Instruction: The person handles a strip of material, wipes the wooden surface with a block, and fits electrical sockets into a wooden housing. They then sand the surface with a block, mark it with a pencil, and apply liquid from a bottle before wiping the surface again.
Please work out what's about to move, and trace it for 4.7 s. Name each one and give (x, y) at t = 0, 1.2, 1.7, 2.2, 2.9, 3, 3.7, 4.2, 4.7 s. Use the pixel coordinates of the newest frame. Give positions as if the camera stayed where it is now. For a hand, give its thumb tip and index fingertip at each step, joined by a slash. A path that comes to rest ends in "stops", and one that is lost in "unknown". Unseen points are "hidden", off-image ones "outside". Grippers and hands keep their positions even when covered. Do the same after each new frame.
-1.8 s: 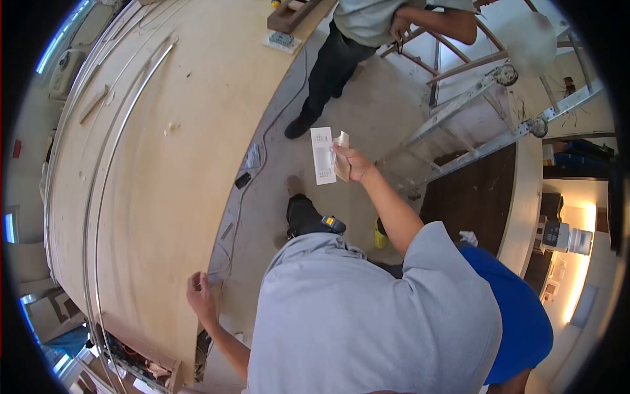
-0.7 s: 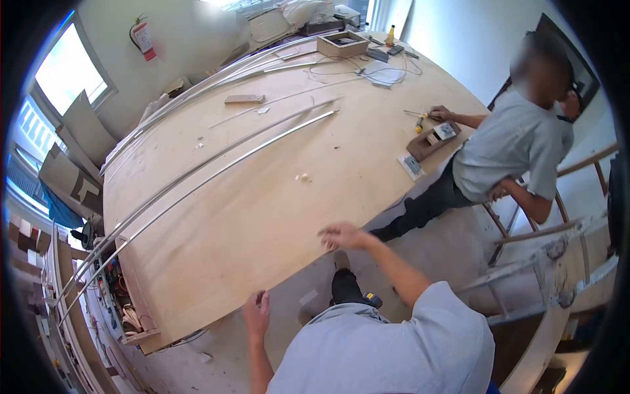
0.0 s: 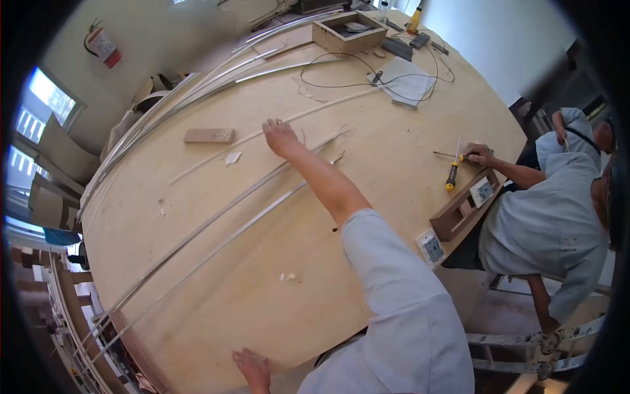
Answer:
long thin white plastic strip: (268, 129) (317, 301) (302, 332) (296, 341) (288, 354) (282, 361) (321, 354) (314, 337) (262, 356)
left hand: (266, 360)/(244, 349) (237, 366)/(234, 351) (205, 385)/(207, 384) unknown
right hand: (271, 135)/(268, 132) (279, 359)/(278, 356) (328, 386)/(321, 378) unknown

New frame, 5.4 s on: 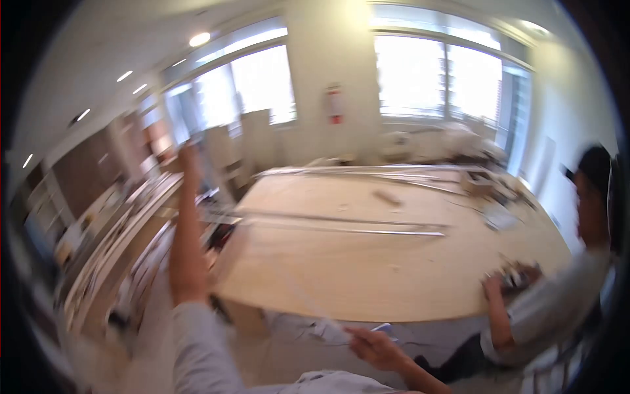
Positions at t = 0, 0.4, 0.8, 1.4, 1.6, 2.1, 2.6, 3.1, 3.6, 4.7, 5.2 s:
long thin white plastic strip: (281, 276) (312, 258) (453, 263) (409, 190) (334, 192) (240, 243) (251, 221) (236, 238) (242, 234) (374, 349) (379, 358)
left hand: (191, 141)/(194, 145) (234, 113)/(242, 111) (487, 116)/(489, 115) (388, 86)/(394, 89) (286, 83)/(293, 84) (153, 111)/(155, 116) (162, 112)/(164, 116) (149, 118)/(150, 122) (188, 126)/(184, 121) (297, 269)/(301, 265) unknown
right hand: (350, 345)/(343, 330) (379, 352)/(373, 336) (422, 347)/(420, 333) (421, 350)/(416, 339) (393, 350)/(386, 342) (382, 357)/(375, 349) (377, 366)/(371, 357) (373, 366)/(366, 357) (385, 366)/(381, 356) (386, 368)/(387, 360) unknown

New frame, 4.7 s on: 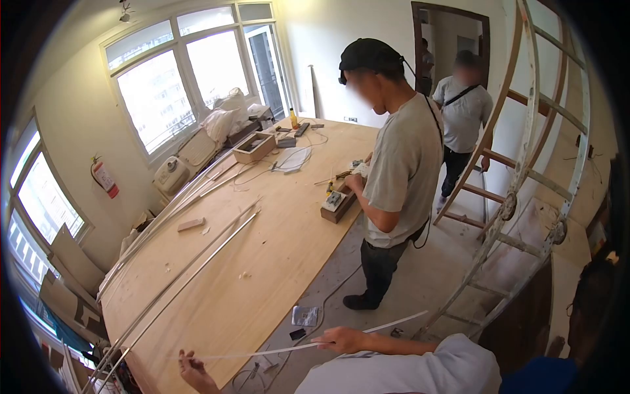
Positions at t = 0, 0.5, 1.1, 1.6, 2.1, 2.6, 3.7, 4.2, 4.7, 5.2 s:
long thin white plastic strip: (295, 348) (309, 348) (324, 347) (305, 362) (303, 366) (319, 367) outside outside (276, 373) (264, 387)

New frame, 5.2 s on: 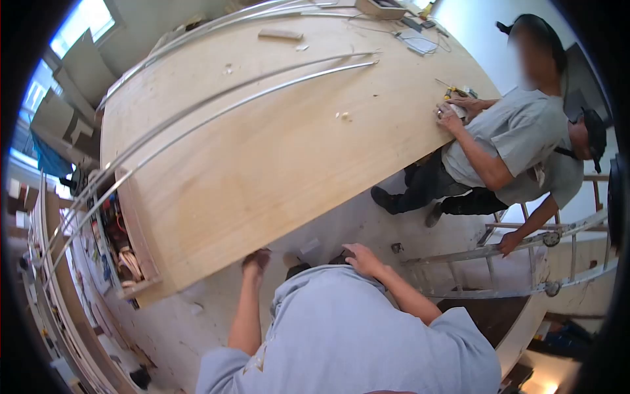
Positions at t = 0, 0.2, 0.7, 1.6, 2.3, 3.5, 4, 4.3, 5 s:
long thin white plastic strip: (305, 258) (310, 256) (235, 226) (264, 53) (270, 5) hidden hidden hidden hidden
left hand: (259, 249)/(261, 249) (294, 250)/(297, 252) (112, 190)/(117, 188) (209, 56)/(214, 58) (287, 184)/(284, 191) (301, 175)/(296, 177) (281, 193)/(282, 192) (266, 202)/(266, 198) (253, 193)/(252, 192)
right hand: (348, 260)/(346, 244) (337, 259)/(335, 236) (364, 258)/(362, 247) (321, 79)/(314, 71) (273, 12)/(270, 7) (312, 124)/(311, 118) (299, 190)/(303, 189) (289, 197)/(296, 197) (285, 201)/(292, 200)

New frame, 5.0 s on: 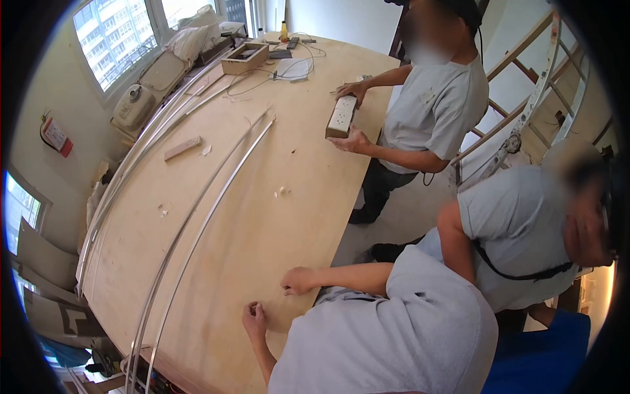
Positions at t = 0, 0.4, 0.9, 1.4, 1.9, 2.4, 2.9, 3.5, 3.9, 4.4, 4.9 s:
small pale crumpled scraps: (282, 191) (282, 191) (282, 191) (282, 191) (282, 191) (282, 191) (282, 191) (282, 191) (282, 191) (280, 191) (295, 191)
left hand: (258, 306)/(257, 304) (258, 304)/(258, 304) (258, 304)/(258, 304) (259, 305)/(256, 304) (260, 305)/(257, 303) (268, 303)/(258, 302) (299, 273)/(285, 270) (445, 166)/(446, 156) (312, 265)/(301, 260) (321, 303)/(314, 305) (318, 289)/(310, 291)
right hand: (287, 295)/(291, 290) (286, 295)/(292, 289) (287, 294)/(292, 289) (294, 303)/(294, 300) (305, 303)/(305, 300) (311, 280)/(307, 276) (332, 249)/(331, 249) (332, 242)/(331, 243) (334, 232)/(333, 233) (290, 195)/(279, 197) (301, 193)/(298, 195)

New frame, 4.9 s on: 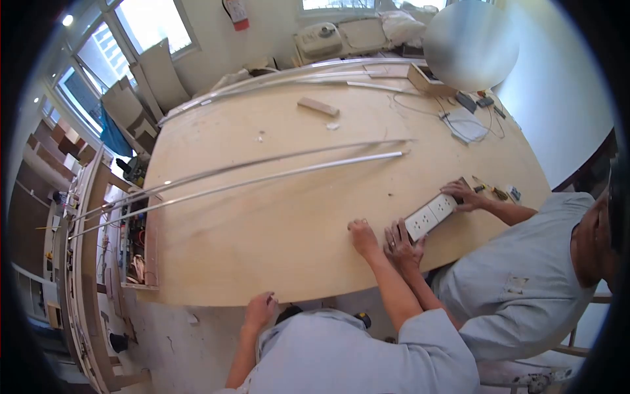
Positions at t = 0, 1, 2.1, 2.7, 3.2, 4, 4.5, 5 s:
flat wooden block: (318, 106) (318, 106) (321, 108) (300, 97) (313, 207) (392, 223) (415, 210) (426, 204)
small pale crumpled scraps: (354, 226) (282, 292) hidden hidden hidden hidden hidden hidden
left hand: (276, 301)/(272, 295) (279, 280)/(284, 284) (288, 263)/(265, 242) (289, 265)/(267, 246) (285, 264)/(267, 240) (338, 272)/(333, 253) (365, 258)/(362, 243) (348, 262)/(346, 249)
right hand: (356, 232)/(352, 230) (282, 293)/(279, 287) (334, 113)/(333, 103) (310, 109)/(303, 110) (328, 230)/(331, 214) (395, 241)/(398, 235) (417, 227)/(420, 224) (425, 223)/(433, 217)

